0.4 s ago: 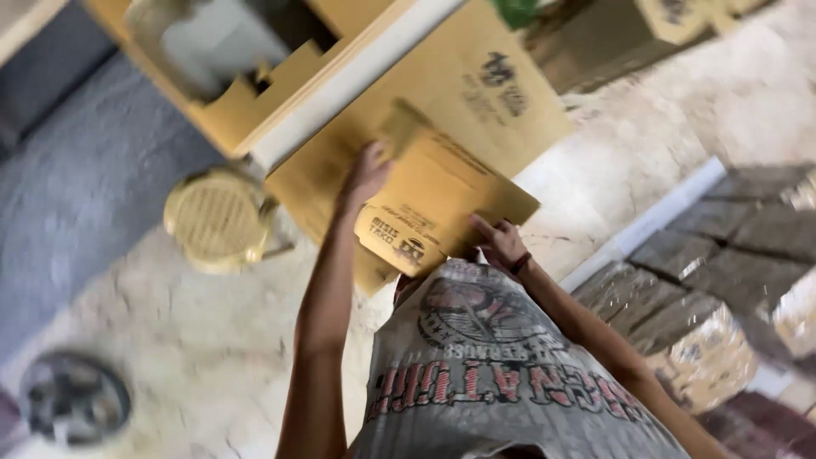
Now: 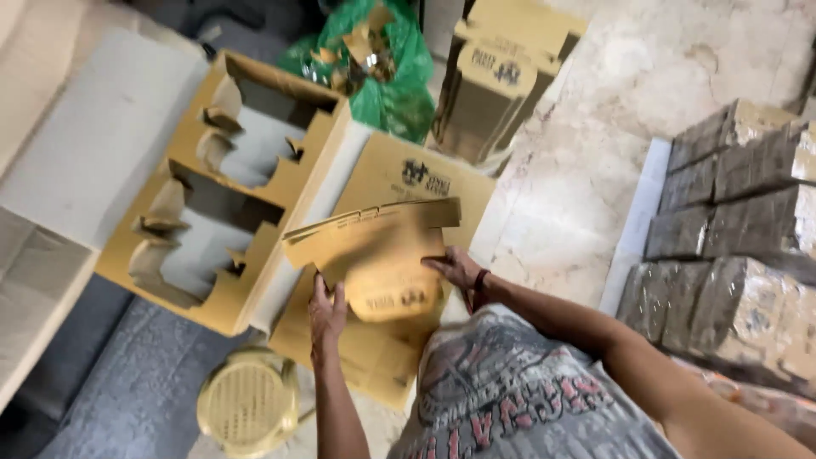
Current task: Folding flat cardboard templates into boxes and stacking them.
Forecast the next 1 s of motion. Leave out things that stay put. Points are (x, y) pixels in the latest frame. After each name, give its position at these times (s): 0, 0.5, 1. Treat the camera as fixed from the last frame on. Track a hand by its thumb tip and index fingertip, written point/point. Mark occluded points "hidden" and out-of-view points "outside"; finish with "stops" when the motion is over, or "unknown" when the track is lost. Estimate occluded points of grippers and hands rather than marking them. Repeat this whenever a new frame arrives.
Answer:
bundle of flat printed cardboard box templates: (380, 259) (469, 167) (529, 6)
left hand: (344, 280)/(320, 274) (419, 164)/(414, 150) outside
right hand: (424, 258)/(423, 260) (506, 159)/(510, 171) (559, 32)/(567, 40)

